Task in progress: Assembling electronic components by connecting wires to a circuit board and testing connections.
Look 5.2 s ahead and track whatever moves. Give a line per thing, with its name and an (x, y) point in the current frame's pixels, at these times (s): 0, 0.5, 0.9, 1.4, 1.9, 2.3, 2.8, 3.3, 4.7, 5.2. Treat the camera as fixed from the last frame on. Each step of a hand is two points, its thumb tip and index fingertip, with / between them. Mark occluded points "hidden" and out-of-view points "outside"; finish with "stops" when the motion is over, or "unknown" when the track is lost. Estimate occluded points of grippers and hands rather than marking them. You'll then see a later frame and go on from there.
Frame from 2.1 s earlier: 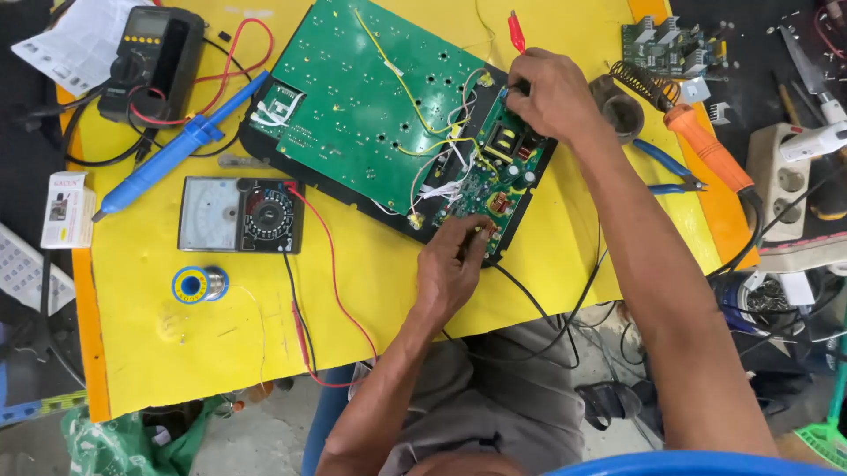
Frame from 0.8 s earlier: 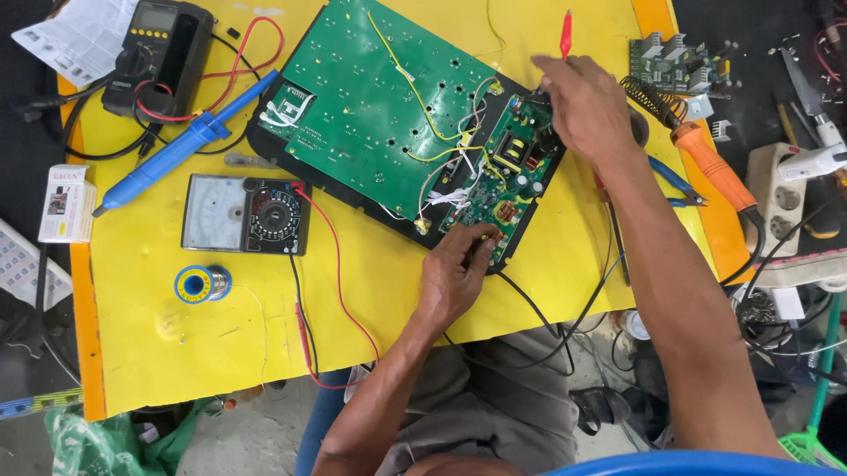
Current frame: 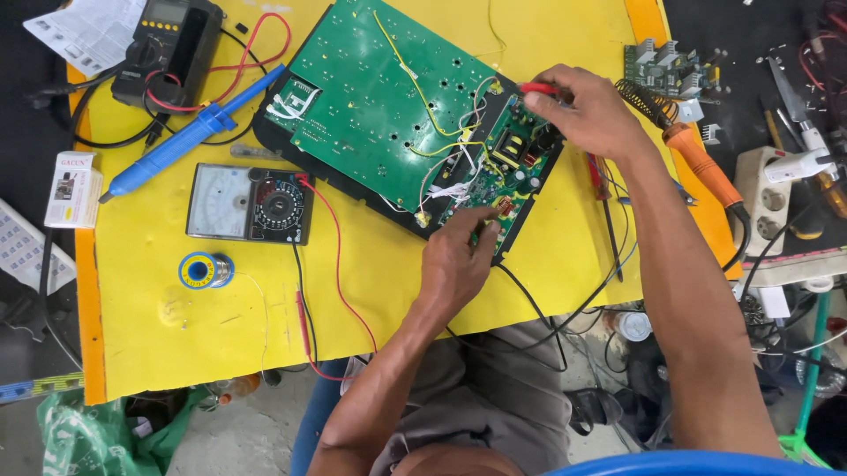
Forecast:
red alligator clip: (537, 90) (552, 108) (542, 103) (527, 100) (524, 100) (523, 100) (520, 101) hidden hidden hidden
black power cord with plug: (532, 301) (536, 277) (528, 274) stops
left hand: (495, 227)/(496, 214) (530, 107)/(528, 106) (496, 108)/(505, 107) (483, 113)/(489, 121) (485, 112)/(489, 119) (489, 117)/(490, 115) (490, 113)/(489, 111) (488, 96)/(494, 105) (492, 100)/(493, 109) (488, 106)/(491, 112)
right hand: (528, 97)/(531, 93) (539, 89)/(545, 99) (540, 102)/(543, 98) (537, 99)/(542, 99) (547, 101)/(540, 99) (542, 99)/(541, 101) (539, 104)/(539, 105) (535, 107)/(534, 102) (527, 105)/(530, 104) (535, 98)/(532, 90)

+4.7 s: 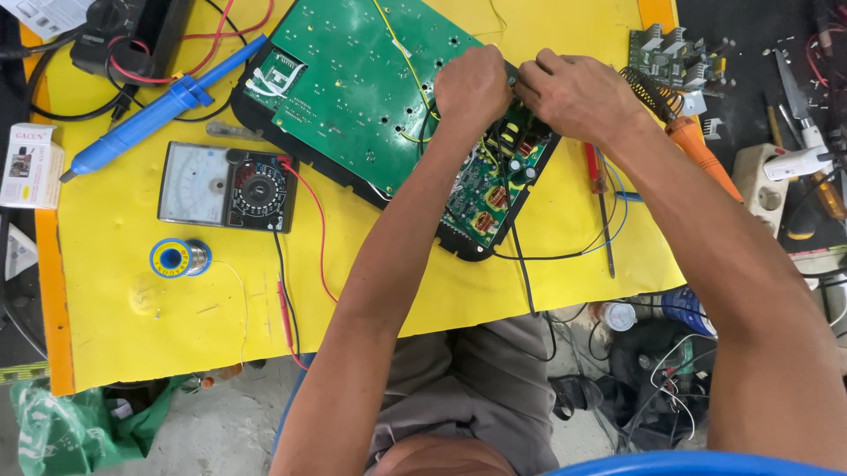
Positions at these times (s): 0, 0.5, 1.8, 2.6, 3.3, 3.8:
black power cord with plug: (520, 262) (521, 261) (518, 260) (520, 277) (511, 294) (498, 324)
left hand: (489, 83)/(490, 92) (485, 89)/(488, 96) (520, 86)/(516, 78) (495, 89)/(495, 70) (460, 178)/(457, 164) (457, 296)/(468, 270)
right hand: (526, 89)/(529, 89) (535, 83)/(532, 73) (551, 85)/(551, 47) (530, 75)/(533, 75) (519, 78)/(522, 77) (524, 124)/(526, 89)

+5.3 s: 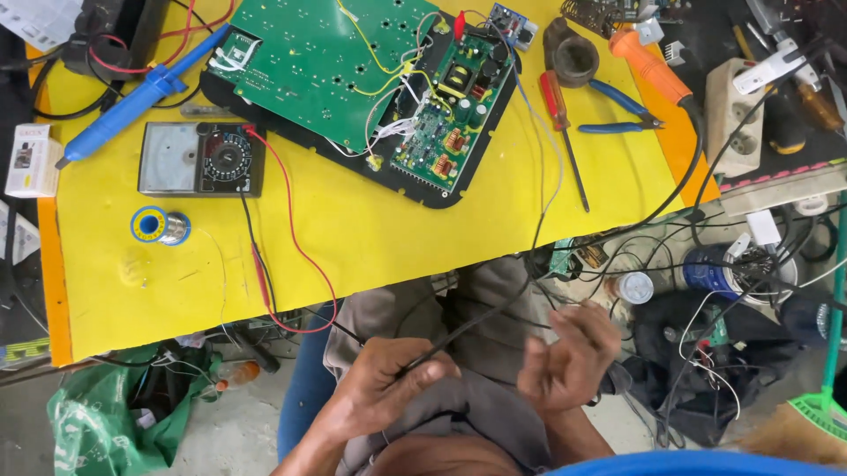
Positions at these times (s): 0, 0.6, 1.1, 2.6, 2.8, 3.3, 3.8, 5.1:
black panel with green circuit boards: (363, 77) (363, 77) (363, 77) (360, 70) (362, 67) (370, 65) (377, 50) (375, 45)
black power cord with plug: (470, 324) (418, 286) (488, 375) (572, 287) (584, 291) (573, 290) (568, 291) (763, 201)
left hand: (441, 370)/(455, 373) (374, 326)/(391, 324) (467, 355)/(473, 337) (337, 146)/(343, 158) (333, 141)/(337, 154) (358, 143)/(364, 151) (371, 125)/(378, 133) (370, 110)/(374, 115)
right hand: (536, 339)/(553, 318) (498, 328)/(501, 313) (518, 380)/(510, 383) (566, 292)/(588, 281) (584, 299)/(592, 287) (568, 297)/(575, 285) (573, 303)/(577, 287) (757, 215)/(766, 211)

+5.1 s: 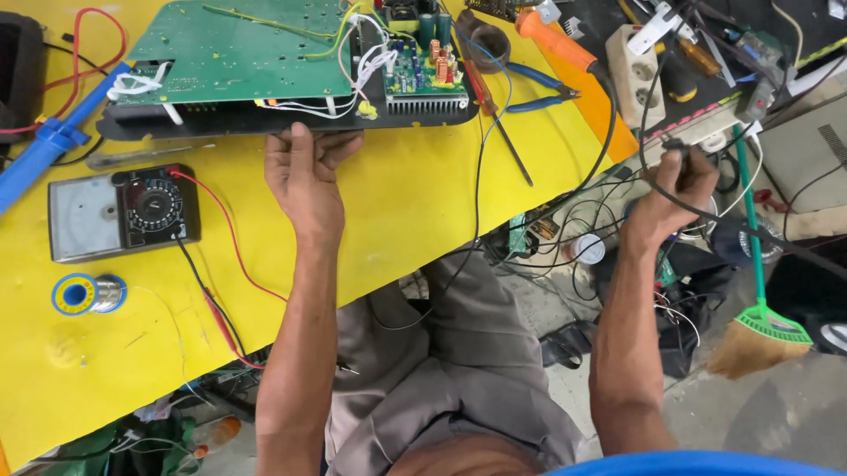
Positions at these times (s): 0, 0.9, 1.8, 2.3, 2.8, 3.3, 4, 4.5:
black panel with green circuit boards: (291, 63) (264, 78) (296, 54) (292, 51) (281, 63) (277, 73) stops
black power cord with plug: (678, 148) (657, 92) stops
left hand: (300, 129)/(305, 133) (294, 117)/(307, 123) (302, 103)/(311, 112) (304, 100)/(311, 111) (297, 105)/(309, 111) (300, 115)/(311, 119) (307, 126)/(316, 134) (308, 126)/(316, 133)
right hand: (676, 161)/(682, 156) (654, 87)/(660, 75) (664, 92)/(663, 87) (665, 92)/(666, 84) (652, 90)/(668, 82) (657, 91)/(668, 82) (658, 89)/(662, 89) (656, 90)/(663, 89)

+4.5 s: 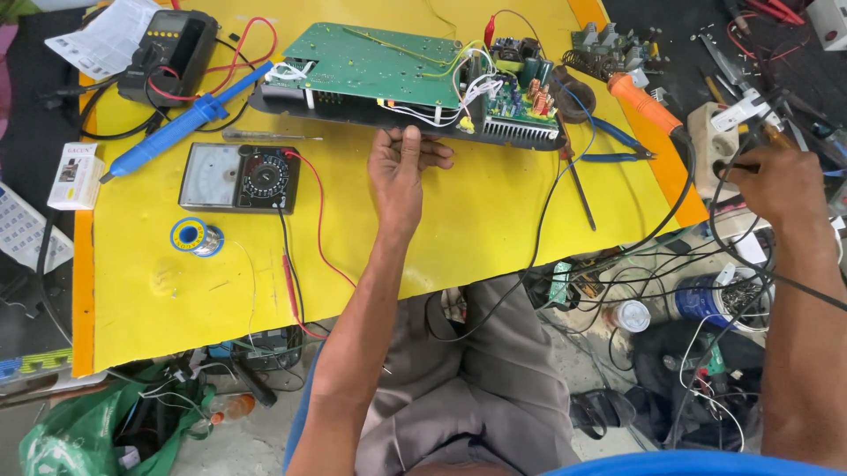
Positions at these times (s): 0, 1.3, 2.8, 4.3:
black panel with green circuit boards: (408, 82) (439, 68) (472, 53) (483, 59)
left hand: (413, 131)/(416, 138) (416, 115)/(416, 126) (419, 34)/(429, 44) (423, 45)/(454, 39)

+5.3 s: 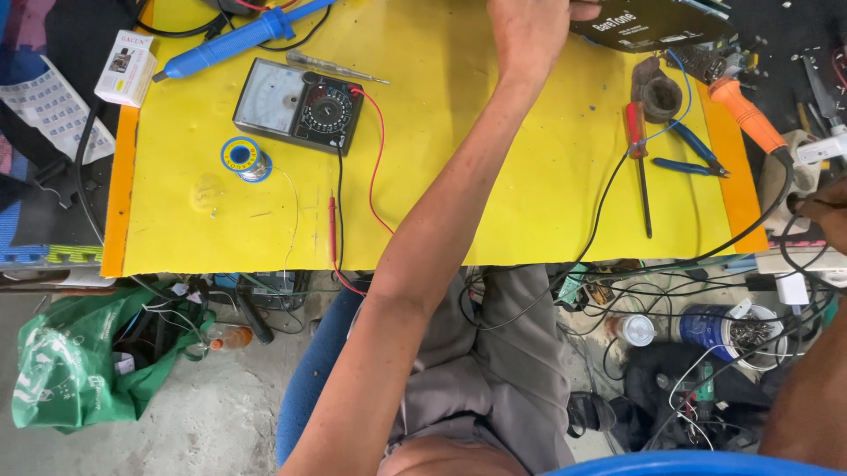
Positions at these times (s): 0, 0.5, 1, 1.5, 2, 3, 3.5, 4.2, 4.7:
black panel with green circuit boards: (622, 16) (583, 23) (545, 30) (510, 36) (491, 63) (486, 52) stops
small blue circuit module: hidden hidden hidden (622, 27) (622, 27) (622, 27) (611, 32) (616, 31) (606, 41)
black power cord with plug: (799, 204) (795, 203) (799, 204) outside (709, 320) (556, 283) (549, 300) (547, 285) (544, 284)
right hand: (794, 196)/(800, 201) (788, 198)/(795, 194) (794, 196)/(812, 206) outside (710, 321)/(727, 320) (547, 285)/(541, 268) (541, 301)/(529, 290) (540, 284)/(531, 276) (538, 284)/(530, 275)

